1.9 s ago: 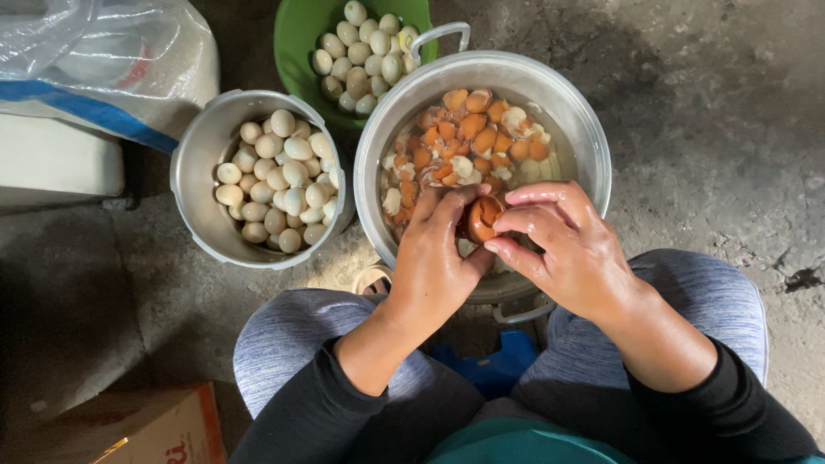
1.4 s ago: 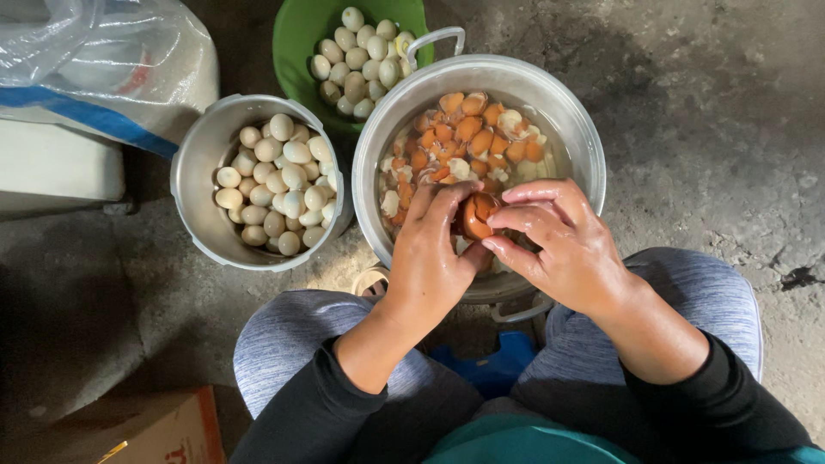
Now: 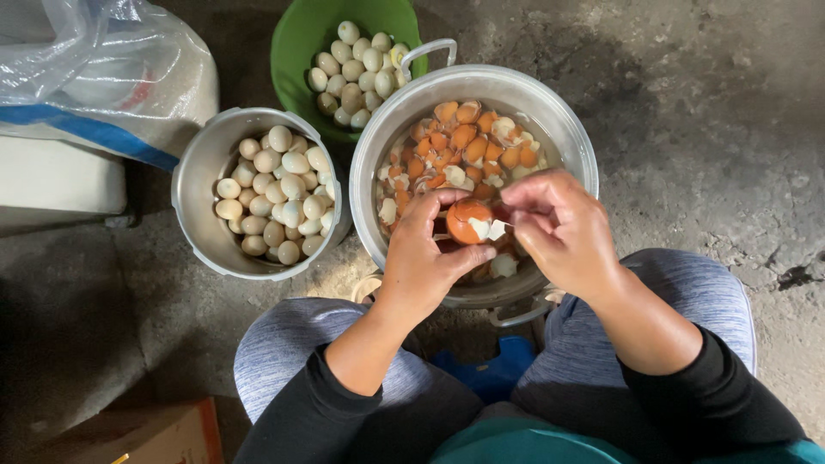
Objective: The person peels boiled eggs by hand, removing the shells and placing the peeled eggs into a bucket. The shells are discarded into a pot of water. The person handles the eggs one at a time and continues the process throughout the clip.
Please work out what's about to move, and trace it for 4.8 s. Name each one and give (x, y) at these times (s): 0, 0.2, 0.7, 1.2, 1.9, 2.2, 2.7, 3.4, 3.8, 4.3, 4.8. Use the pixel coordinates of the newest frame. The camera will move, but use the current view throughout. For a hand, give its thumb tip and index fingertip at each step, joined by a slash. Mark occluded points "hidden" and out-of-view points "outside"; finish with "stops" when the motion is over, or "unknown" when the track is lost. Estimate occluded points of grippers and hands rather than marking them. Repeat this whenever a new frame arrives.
boiled egg: (469, 222) (470, 221) (471, 217) (467, 206) (480, 233) (483, 233) (479, 215) (476, 211) (486, 215) (489, 215) (483, 219)
left hand: (492, 251)/(467, 197) (492, 251)/(465, 198) (491, 244)/(461, 196) (465, 226)/(463, 190) (478, 233)/(485, 206) (470, 234)/(474, 202) (463, 215)/(469, 189) (476, 206)/(469, 187) (476, 206)/(480, 182) (485, 199)/(493, 173) (464, 202)/(478, 179)
right hand: (512, 219)/(514, 192) (499, 239)/(493, 190) (506, 223)/(488, 196) (509, 203)/(495, 180) (496, 208)/(488, 193) (508, 192)/(505, 183) (488, 230)/(493, 185) (514, 202)/(508, 176) (534, 192)/(532, 174) (493, 238)/(504, 186) (516, 200)/(510, 182)

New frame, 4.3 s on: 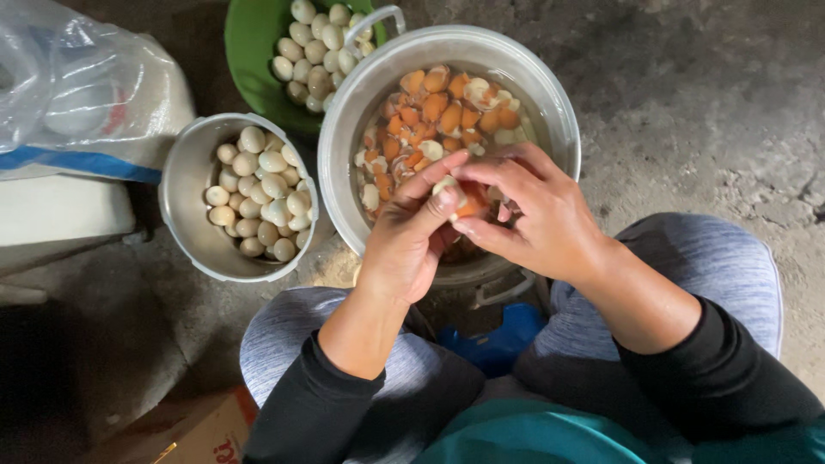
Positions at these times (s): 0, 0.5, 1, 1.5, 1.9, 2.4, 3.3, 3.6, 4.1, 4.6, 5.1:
boiled egg: (462, 198) (458, 203) (422, 195) (436, 188) (443, 191) (425, 165) (232, 193) stops
left hand: (447, 186)/(460, 154) (428, 191)/(446, 161) (374, 191)/(405, 173) (419, 164)/(426, 164) (428, 174)/(433, 176) (396, 157)/(405, 152) (391, 185)/(397, 160) (403, 175)/(417, 155) (392, 174)/(403, 150) (358, 174)/(371, 147) (362, 175)/(378, 146)
right hand: (462, 226)/(464, 170) (484, 181)/(472, 163) (492, 169)/(478, 161) (533, 115)/(530, 114) (483, 141)/(481, 144) (514, 171)/(518, 164) (476, 167)/(478, 152) (472, 167)/(473, 155) (456, 199)/(455, 187) (452, 252)/(447, 236) (449, 249)/(451, 236)

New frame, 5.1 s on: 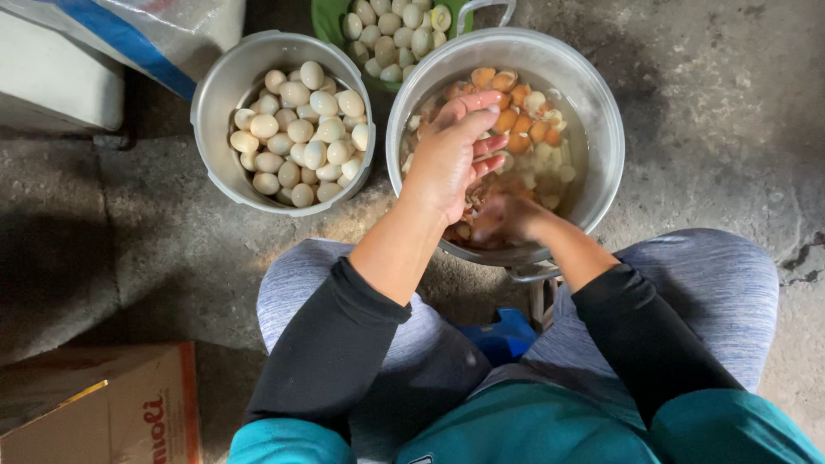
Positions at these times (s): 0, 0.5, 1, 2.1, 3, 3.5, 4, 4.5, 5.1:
boiled egg: hidden (484, 222) (534, 163) (528, 155) (529, 149) (539, 142) (541, 139) (535, 145) (540, 151)
left hand: (491, 113)/(499, 98) (494, 126)/(499, 112) (528, 167)/(538, 135) (526, 163)/(517, 132) (532, 159)/(518, 128) (541, 153)/(524, 122) (539, 149)/(522, 121) (551, 159)/(530, 122) (549, 160)/(537, 125)
right hand: (477, 236)/(478, 225) (474, 235)/(483, 207) (537, 189)/(547, 135) (540, 185)/(560, 153) (537, 180)/(559, 158) (542, 170)/(574, 144) (549, 173)/(573, 163) (550, 172)/(557, 133) (558, 174)/(557, 134)

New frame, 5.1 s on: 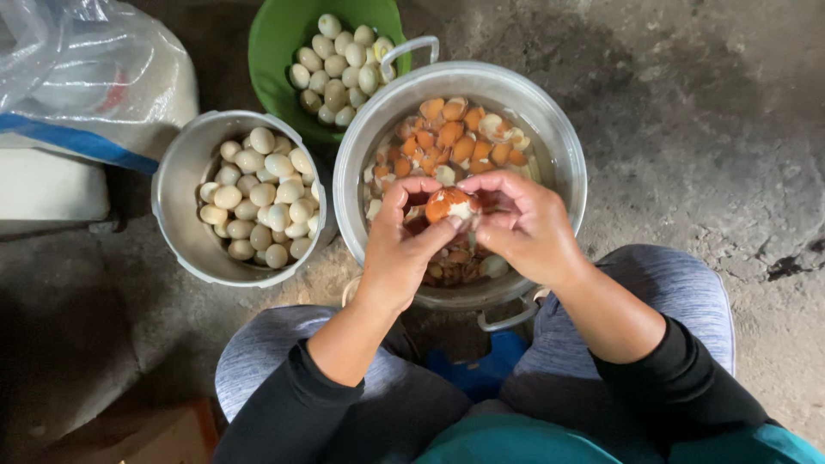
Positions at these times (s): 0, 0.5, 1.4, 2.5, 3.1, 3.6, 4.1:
boiled egg: (451, 209) (447, 209) (431, 217) (446, 230) (449, 232) (433, 225) (422, 231)
left hand: (458, 220)/(440, 186) (435, 204)/(440, 182) (419, 233)/(421, 198) (448, 226)/(447, 204) (452, 243)/(448, 208) (413, 215)/(430, 198) (434, 218)/(431, 206)
right hand: (478, 225)/(467, 187) (472, 223)/(462, 175) (479, 213)/(457, 188) (457, 250)/(456, 203) (462, 253)/(454, 208) (475, 238)/(465, 206) (524, 196)/(535, 188)

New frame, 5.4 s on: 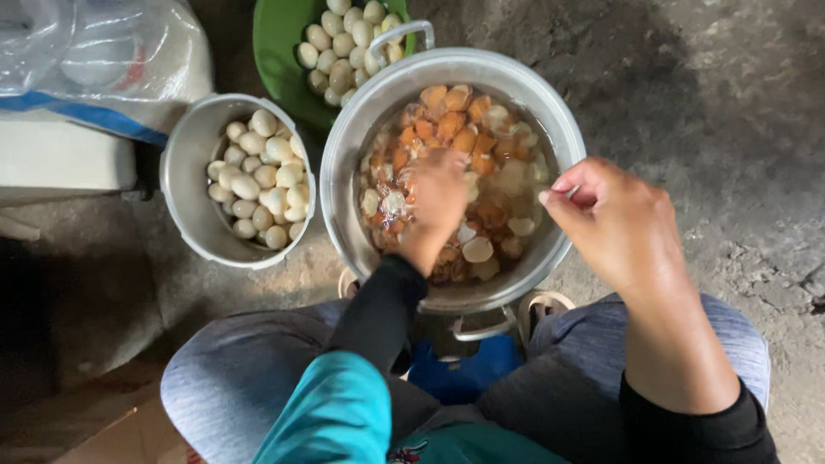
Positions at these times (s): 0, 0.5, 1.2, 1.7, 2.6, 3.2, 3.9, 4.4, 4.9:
boiled egg: hidden hidden hidden (438, 242) (424, 229) (391, 241) (397, 246) (406, 252) (421, 248)
left hand: (459, 165)/(461, 158) (488, 184)/(484, 170) (446, 245)/(446, 231) (443, 257)/(437, 227) (435, 256)/(415, 215) (398, 263)/(379, 213) (409, 276)/(382, 220) (419, 287)/(387, 226) (418, 276)/(413, 219)
right hand: (550, 198)/(563, 189) (551, 191)/(559, 177) (492, 205)/(504, 188) (482, 221)/(492, 200) (443, 252)/(449, 233) (410, 261)/(412, 249) (421, 263)/(419, 250) (435, 261)/(431, 221) (484, 211)/(474, 193)

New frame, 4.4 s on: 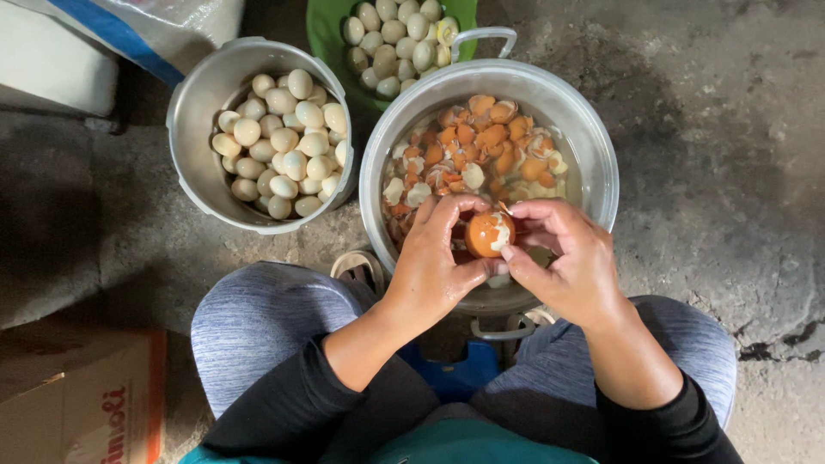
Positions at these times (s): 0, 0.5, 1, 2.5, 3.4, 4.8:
boiled egg: (490, 233) (505, 233) (498, 221) (504, 233) (458, 195) (475, 213)
left hand: (504, 267)/(482, 205) (504, 257)/(497, 205) (493, 230)/(493, 196) (520, 271)/(506, 207) (460, 190)/(477, 186) (454, 185)/(496, 212)
right hand: (510, 247)/(519, 210) (554, 212)/(548, 194) (514, 242)/(516, 206) (531, 246)/(525, 209) (561, 237)/(566, 200) (543, 213)/(558, 204)

